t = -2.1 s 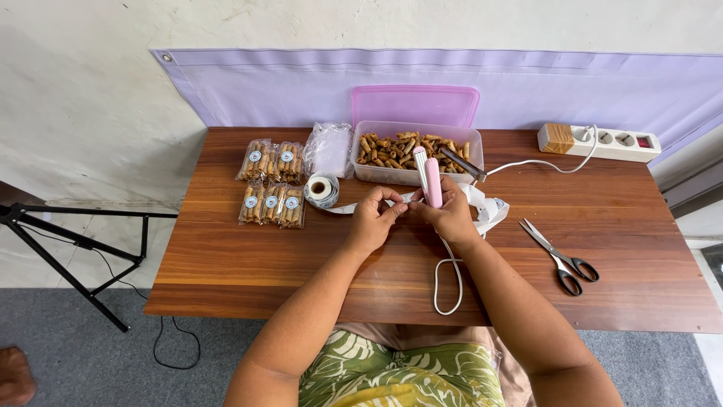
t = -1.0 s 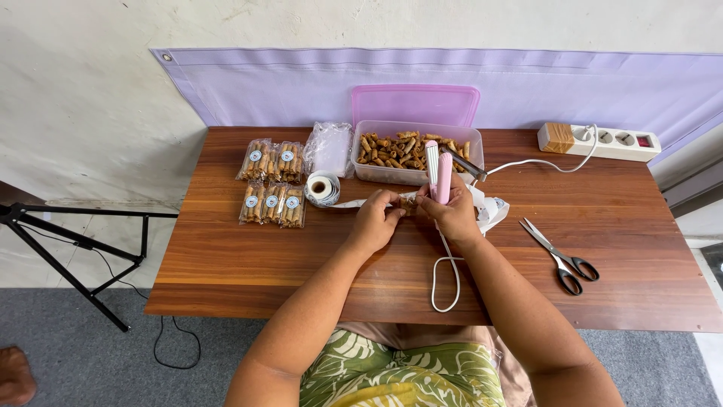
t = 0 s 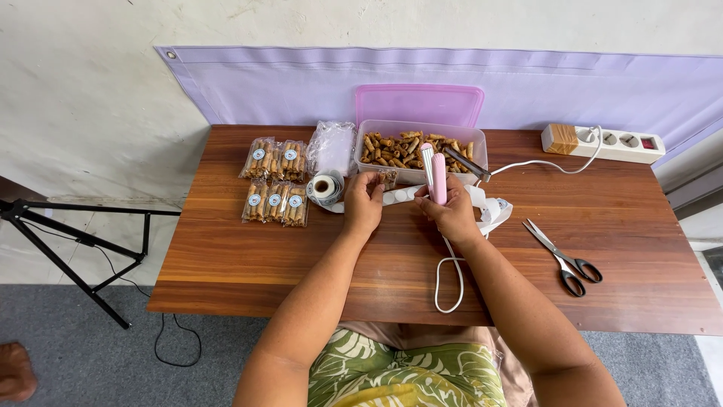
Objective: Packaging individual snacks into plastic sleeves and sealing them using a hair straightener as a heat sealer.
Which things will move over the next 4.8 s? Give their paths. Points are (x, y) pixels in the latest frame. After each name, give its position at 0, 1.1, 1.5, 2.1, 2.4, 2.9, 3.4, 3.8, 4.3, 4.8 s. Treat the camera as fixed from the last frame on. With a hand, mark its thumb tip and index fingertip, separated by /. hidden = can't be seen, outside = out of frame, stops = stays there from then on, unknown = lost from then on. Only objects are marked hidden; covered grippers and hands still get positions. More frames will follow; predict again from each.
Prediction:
pink hair straightener: (437, 183) (442, 183) (484, 173) (557, 181) (540, 179) (540, 195) (539, 198) (540, 209) stops
clear packet of snack rolls: (385, 180) (392, 182) (392, 183) (392, 183) (392, 183) (392, 183) (392, 183) (392, 183) (393, 188) (406, 185)
sticker roll with white backing strip: (400, 196) (400, 196) (400, 196) (425, 207) (425, 206) (417, 207) (400, 213) (390, 214) stops
left hand: (382, 185)/(377, 178) (383, 189)/(378, 176) (420, 224)/(434, 208) (482, 233)/(516, 212) (479, 233)/(497, 224) (474, 235)/(487, 225) (464, 231)/(476, 227) (373, 195)/(382, 187) (382, 201)/(383, 178) (398, 203)/(394, 189)
right hand: (416, 198)/(429, 185) (419, 196)/(433, 187) (472, 178)/(478, 169) (570, 168)/(560, 167) (522, 181)/(550, 181) (524, 198)/(559, 199) (525, 181)/(570, 179) (445, 186)/(445, 186) (394, 195)/(397, 188) (403, 191)/(410, 191)

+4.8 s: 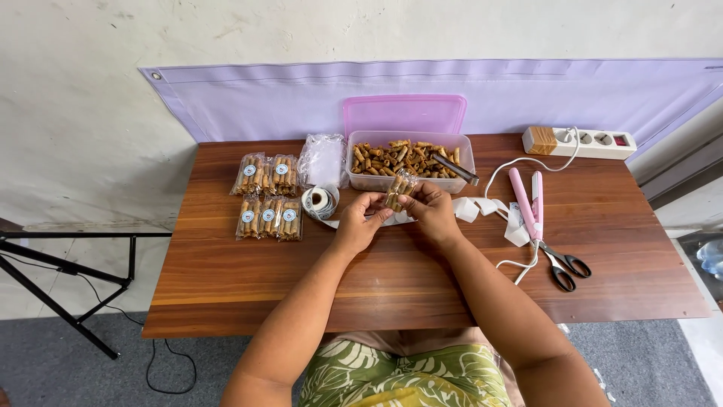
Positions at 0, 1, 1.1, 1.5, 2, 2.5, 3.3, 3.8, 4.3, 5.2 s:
clear packet of snack rolls: (400, 191) (393, 197) (393, 197) (399, 204) (393, 199) (390, 200) (397, 201) (421, 184) (416, 186) (409, 194)
sticker roll with white backing strip: (395, 219) (395, 219) (395, 219) (395, 219) (395, 219) (395, 219) (391, 223) (401, 220) (404, 219) (407, 229)
left hand: (394, 209)/(389, 196) (388, 208)/(388, 205) (389, 209)/(389, 206) (393, 214)/(390, 210) (387, 205)/(385, 204) (389, 211)/(387, 205) (384, 214)/(382, 205) (387, 220)/(387, 210) (377, 223)/(382, 216) (386, 224)/(386, 227)
right hand: (399, 197)/(405, 197) (390, 205)/(394, 196) (392, 203)/(396, 192) (397, 196)/(398, 197) (394, 201)/(397, 194) (393, 206)/(396, 205) (400, 210)/(402, 205) (425, 194)/(428, 194) (419, 196)/(423, 194) (416, 197)/(423, 195)

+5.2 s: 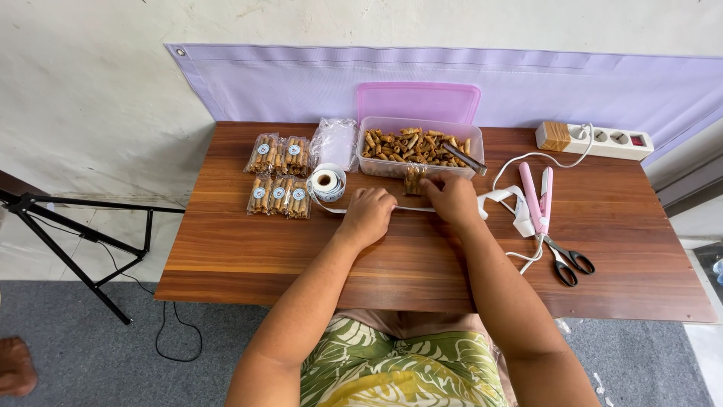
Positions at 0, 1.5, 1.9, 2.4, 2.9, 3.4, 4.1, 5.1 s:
sticker roll with white backing strip: (409, 208) (399, 203) (402, 209) (396, 209) (395, 204) (394, 197) (385, 200) (403, 207)
round blue and white sticker: hidden hidden hidden (400, 195) (396, 198) (392, 187) (403, 201) (411, 183)
left hand: (391, 208)/(390, 211) (389, 203)/(395, 196) (395, 196)/(395, 200) (395, 195)/(395, 196) (393, 194)/(395, 198) (385, 188)/(390, 192) (395, 200)/(396, 185) (404, 211)/(390, 173)
right hand: (423, 183)/(430, 182) (412, 191)/(411, 190) (404, 196)/(408, 187) (400, 198)/(402, 187) (396, 202)/(397, 187) (400, 196)/(402, 184) (404, 200)/(408, 203) (416, 184)/(420, 187)

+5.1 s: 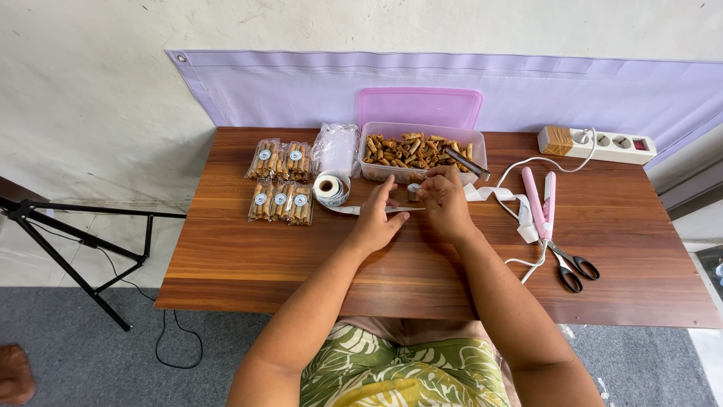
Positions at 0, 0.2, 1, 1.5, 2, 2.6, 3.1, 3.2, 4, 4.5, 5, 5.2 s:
clear packet of snack rolls: (417, 185) (417, 185) (392, 191) (380, 189) (395, 186) (399, 189) (402, 189) (403, 189) (404, 191) (396, 196) stops
round blue and white sticker: (413, 188) (419, 185) (412, 186) (426, 179) (406, 195) (401, 200) stops
left hand: (406, 216)/(392, 177) (408, 217)/(393, 177) (395, 194)/(389, 178) (380, 185)/(373, 176) (393, 200)/(389, 176) (399, 208)/(399, 181) (400, 208)/(401, 183) (400, 208)/(401, 183) (399, 209)/(402, 187) (400, 202)/(395, 191) (400, 200)/(398, 189) (401, 209)/(398, 194)
right hand: (419, 189)/(423, 192) (424, 188)/(428, 189) (418, 188)/(420, 191) (424, 187)/(429, 185) (410, 199)/(415, 201) (405, 203)/(411, 202) (405, 202)/(411, 201) (403, 201)/(411, 202) (399, 200)/(420, 202) (411, 184)/(412, 199) (402, 192)/(410, 200) (397, 201)/(412, 202)

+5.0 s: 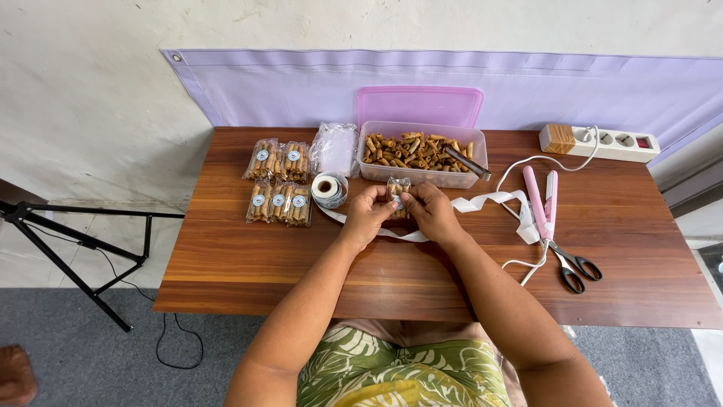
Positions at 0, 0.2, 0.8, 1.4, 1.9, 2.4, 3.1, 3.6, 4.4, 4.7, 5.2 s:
clear packet of snack rolls: (398, 198) (399, 200) (402, 199) (403, 198) (398, 201) (367, 196) (247, 193) (258, 197) stops
round blue and white sticker: (396, 201) (398, 204) (399, 206) (400, 203) (397, 204) (364, 198) (246, 195) (258, 197) stops
left hand: (400, 202)/(398, 191) (401, 212)/(398, 196) (401, 215)/(402, 195) (402, 215)/(402, 194) (393, 211)/(395, 192) (366, 188)/(363, 181) (241, 191)/(228, 182) (254, 194)/(245, 188) (256, 196)/(246, 190) (256, 196)/(247, 191) (251, 195)/(239, 188)
right hand: (403, 194)/(410, 202) (397, 204)/(412, 204) (401, 199)/(411, 205) (395, 203)/(404, 206) (418, 187)/(415, 206) (406, 196)/(410, 208) (390, 206)/(400, 214) (319, 278)/(313, 246) (305, 267)/(299, 229) (302, 265)/(298, 225) (306, 254)/(305, 231)

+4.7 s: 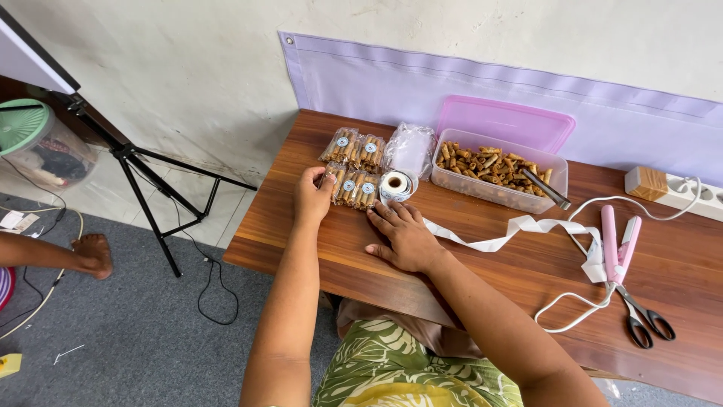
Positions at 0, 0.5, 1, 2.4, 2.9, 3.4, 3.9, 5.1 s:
empty clear plastic sleeve: hidden hidden hidden (402, 179) (456, 184) (467, 218) (480, 204) (434, 182)
left hand: (332, 178)/(324, 172) (329, 176)/(319, 168) (397, 176)/(397, 163) (406, 169)/(408, 168) (457, 171)/(458, 168) (481, 206)/(481, 202) (478, 205)/(477, 202) (442, 177)/(439, 173)
right hand: (367, 250)/(369, 213) (374, 240)/(376, 219) (418, 187)/(410, 172) (414, 200)/(416, 174) (463, 204)/(469, 180) (482, 199)/(480, 193) (496, 192)/(497, 193) (554, 187)/(568, 190)

